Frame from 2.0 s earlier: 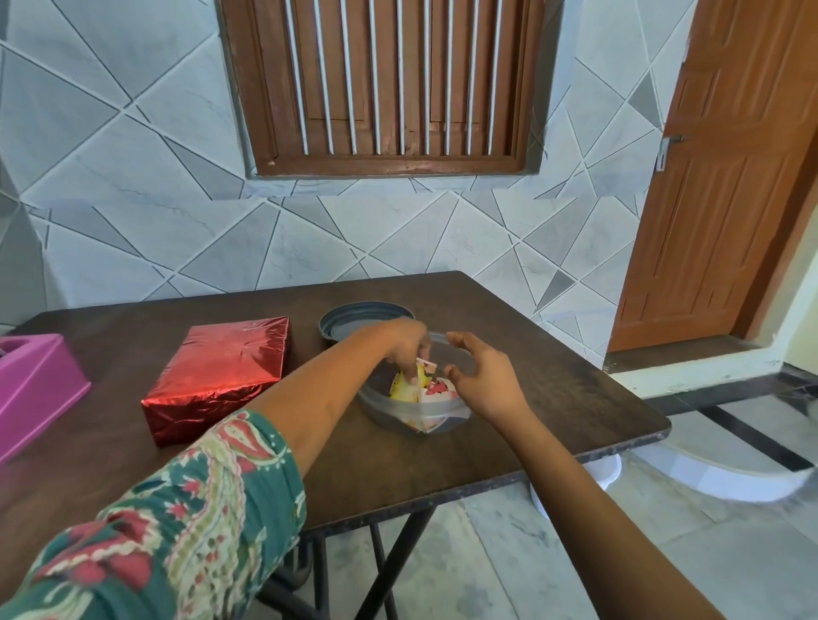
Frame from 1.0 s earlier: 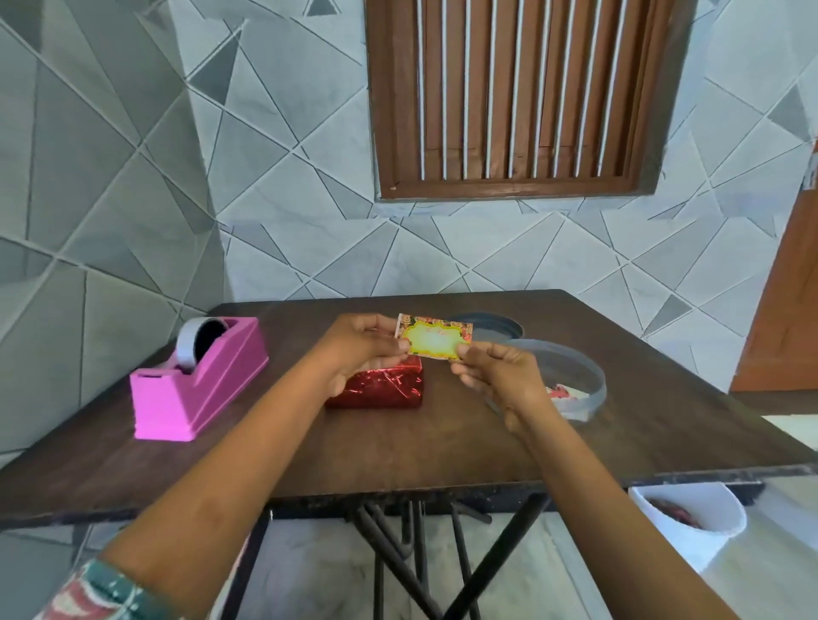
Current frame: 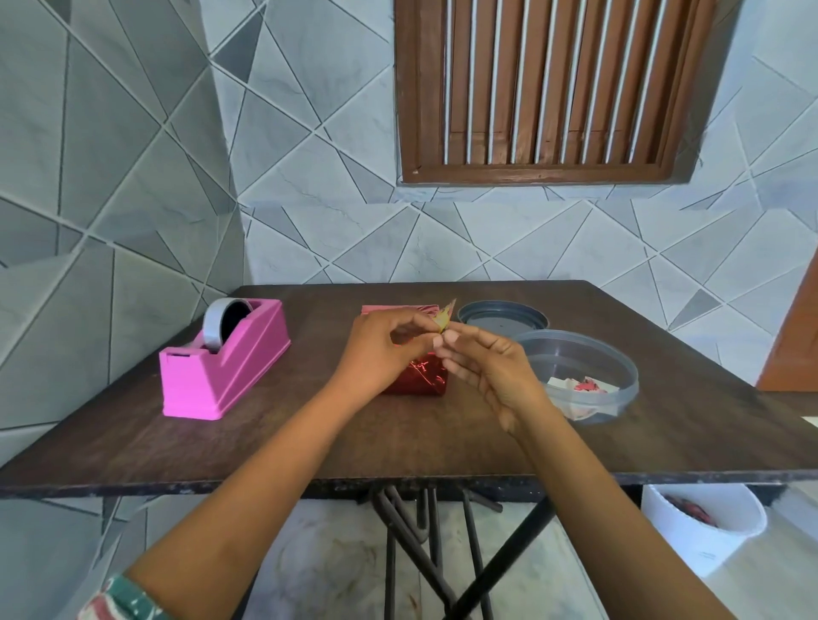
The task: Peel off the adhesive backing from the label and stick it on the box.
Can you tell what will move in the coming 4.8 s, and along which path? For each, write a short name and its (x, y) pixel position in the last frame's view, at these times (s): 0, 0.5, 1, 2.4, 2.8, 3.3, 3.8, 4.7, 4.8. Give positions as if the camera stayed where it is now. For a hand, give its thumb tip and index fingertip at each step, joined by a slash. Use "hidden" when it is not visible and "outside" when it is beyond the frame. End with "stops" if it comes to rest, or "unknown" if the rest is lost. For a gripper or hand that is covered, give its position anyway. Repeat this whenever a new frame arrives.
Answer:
yellow gift label sticker: (445, 317) (435, 339) (436, 336) (435, 335) (438, 336) (441, 337) (443, 340) (442, 318) (439, 315)
left hand: (440, 337)/(441, 329) (431, 317)/(438, 320) (429, 320)/(438, 320) (434, 339)/(434, 329) (436, 341)/(436, 331) (436, 342)/(438, 334) (439, 349)/(443, 333) (421, 347)/(424, 340) (423, 349)/(425, 339)
right hand: (446, 335)/(439, 324) (437, 336)/(436, 323) (439, 339)/(437, 323) (446, 345)/(437, 334) (449, 346)/(439, 337) (449, 346)/(441, 340) (455, 341)/(448, 342) (445, 345)/(443, 330) (449, 345)/(446, 332)

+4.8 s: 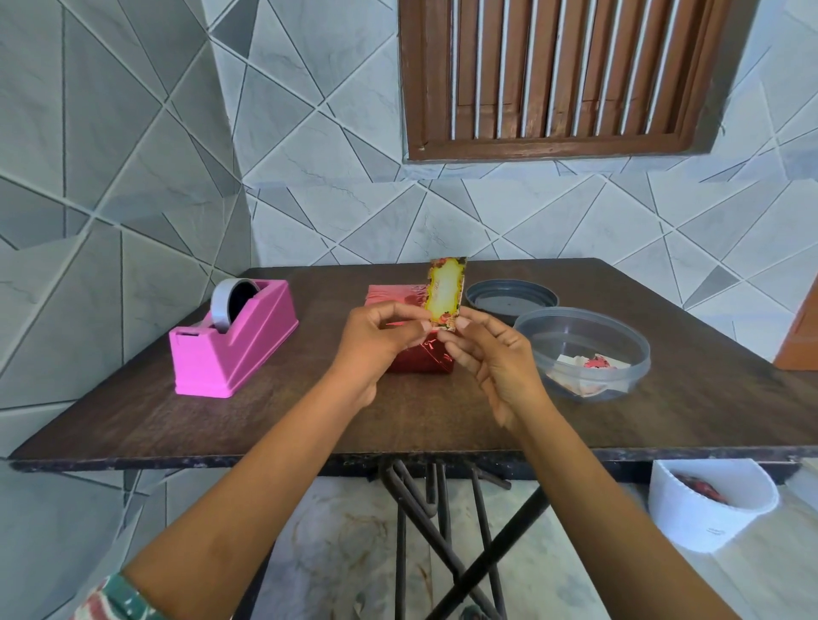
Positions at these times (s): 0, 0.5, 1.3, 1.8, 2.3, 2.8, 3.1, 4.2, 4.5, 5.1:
yellow gift label sticker: (445, 291) (456, 287) (450, 309) (444, 316) (443, 316) (436, 317) (427, 304) (449, 314) stops
left hand: (429, 326)/(431, 316) (442, 321)/(453, 314) (440, 328)/(453, 325) (440, 332)/(452, 330) (442, 335)/(454, 334) (441, 333)/(447, 332) (438, 326)/(439, 324) (435, 338)/(439, 336) stops
right hand: (456, 321)/(452, 308) (459, 327)/(451, 311) (455, 331)/(453, 319) (456, 338)/(452, 325) (456, 338)/(450, 326) (451, 337)/(443, 322) (445, 337)/(441, 322) (440, 348)/(435, 341) (448, 349)/(436, 340) (453, 345)/(440, 343)

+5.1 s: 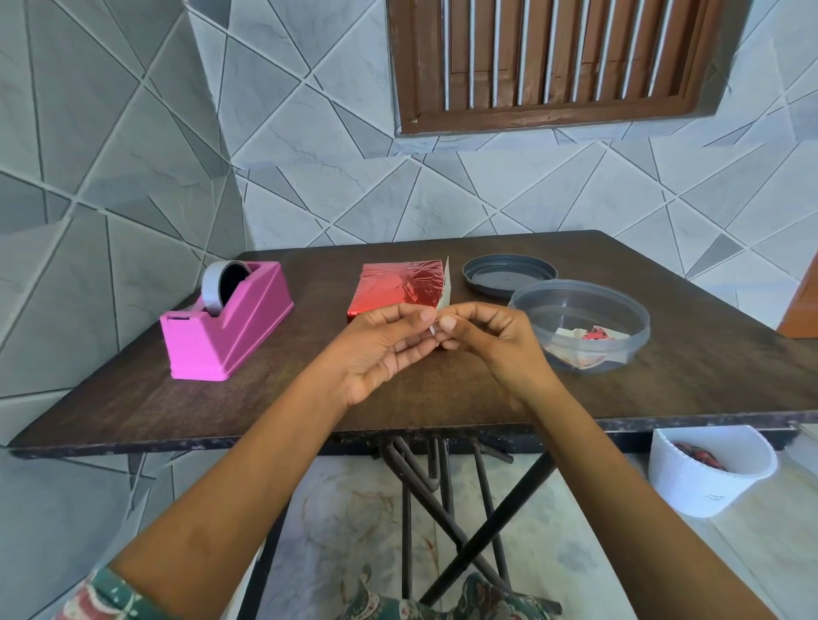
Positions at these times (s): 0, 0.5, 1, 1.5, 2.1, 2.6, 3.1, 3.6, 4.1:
yellow gift label sticker: (444, 290) (448, 289) (446, 294) (442, 306) (447, 297) (439, 309) (397, 276) (407, 259) (417, 277)
white backing paper: hidden hidden hidden hidden hidden (454, 295) (456, 302) (487, 358) (495, 357)
left hand: (433, 315)/(435, 313) (434, 312)/(436, 310) (434, 320)/(436, 317) (435, 321)/(441, 318) (453, 325)/(456, 314) (421, 302)/(429, 305) (355, 263)/(361, 266) (368, 262)/(371, 254) (378, 285)/(390, 274)
right hand: (446, 320)/(433, 319) (444, 321)/(436, 314) (446, 325)/(435, 320) (446, 323)/(437, 325) (452, 310)/(444, 319) (461, 310)/(452, 320) (494, 305)/(489, 316) (519, 346)/(526, 344) (470, 285)/(466, 303)

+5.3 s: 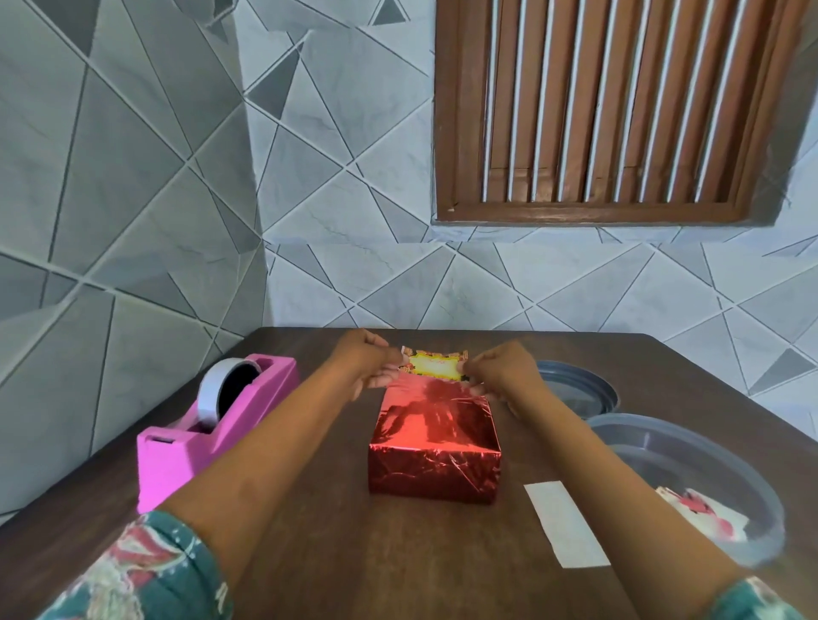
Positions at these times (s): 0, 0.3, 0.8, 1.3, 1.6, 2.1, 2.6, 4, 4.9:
yellow gift label sticker: (435, 366) (434, 371) (433, 379) stops
thin sliver of sticker edging: hidden hidden hidden hidden hidden hidden (411, 359) (490, 425) hidden
left hand: (408, 360)/(389, 345) (406, 363)/(386, 350) (404, 376)/(385, 357) (409, 381)/(390, 357) (396, 387)/(381, 385) (411, 359)/(430, 357) (400, 361)/(412, 356) (483, 420)/(480, 421) (458, 419)/(461, 419)
right hand: (458, 367)/(464, 377) (454, 372)/(463, 382) (456, 371)/(463, 386) (455, 380)/(469, 381) (464, 382)/(482, 393) (440, 389)/(435, 364) (432, 396)/(445, 365) (498, 428)/(496, 432) (615, 535)/(573, 522)

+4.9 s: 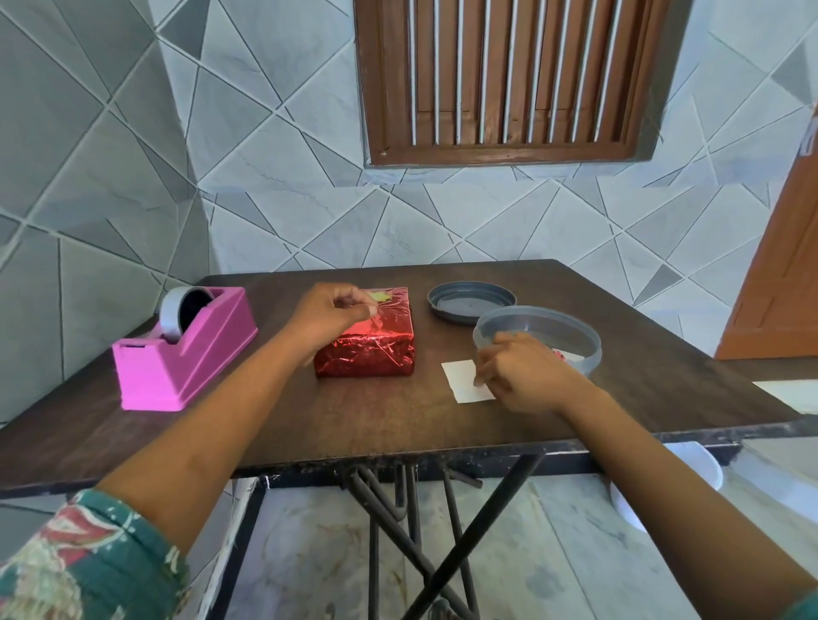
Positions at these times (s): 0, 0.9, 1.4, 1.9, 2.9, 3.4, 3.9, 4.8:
yellow gift label sticker: (381, 297) (381, 297) (381, 297) (381, 297) (381, 297) (381, 297) (364, 295) (353, 299)
red foil-wrapped box: (368, 336) (368, 336) (368, 336) (368, 336) (368, 336) (368, 336) (364, 332) (344, 332)
thin sliver of sticker edging: hidden (427, 333) (436, 342) hidden hidden hidden hidden (468, 378)
left hand: (377, 309)/(379, 308) (339, 293)/(345, 290) (345, 297)/(351, 293) (355, 301)/(358, 297) (352, 271)/(358, 270) (330, 295)/(331, 287) (350, 329)/(341, 302) (349, 305)/(353, 294)
right hand: (488, 375)/(464, 375) (432, 321)/(439, 326) (444, 331)/(441, 330) (483, 382)/(477, 382) (371, 300)/(374, 279) (365, 303)/(385, 285) (377, 343)/(399, 306) (408, 322)/(411, 300)

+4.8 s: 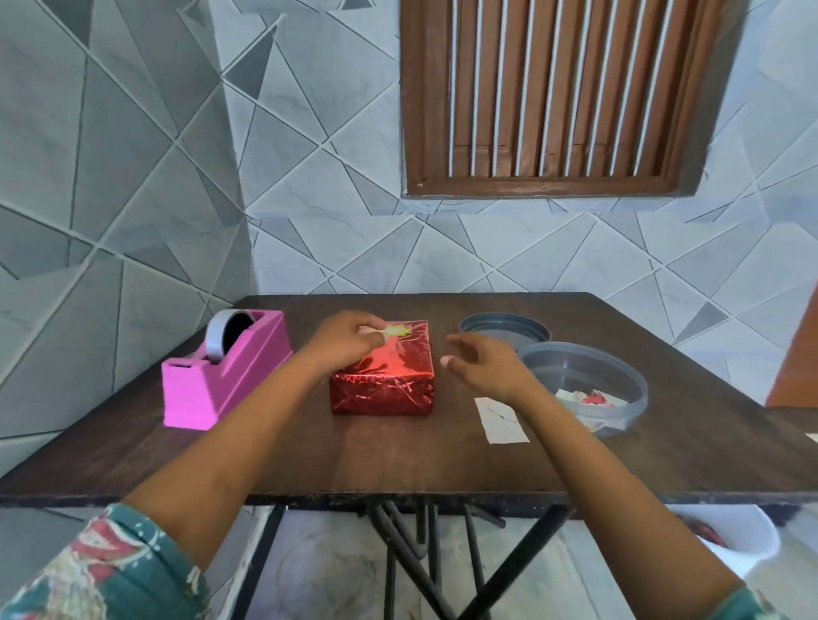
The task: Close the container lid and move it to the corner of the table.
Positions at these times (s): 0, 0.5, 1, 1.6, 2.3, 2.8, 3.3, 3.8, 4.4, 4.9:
clear round plastic container: (582, 387) (582, 387) (574, 387) (576, 398) (569, 396) (566, 396) (572, 394) (561, 340) (569, 307) (563, 290)
dark grey round lid: (504, 331) (516, 329) (514, 274) (539, 355) (569, 365) (567, 365) (575, 363) (564, 317) (571, 288) (563, 275)
left hand: (384, 336)/(388, 325) (506, 343)/(509, 343) (511, 263)/(505, 263) (499, 335)/(492, 341) (526, 343)/(514, 357) (521, 350)/(514, 361) (541, 388)/(547, 354) (540, 339)/(543, 314) (551, 309)/(555, 288) (462, 274)/(464, 275)
right hand: (442, 356)/(446, 334) (585, 367)/(598, 334) (605, 372)/(619, 353) (628, 342)/(640, 383) (615, 361)/(617, 374) (611, 359)/(620, 376) (582, 401)/(594, 355) (574, 348)/(583, 315) (580, 316)/(594, 293) (484, 293)/(485, 274)

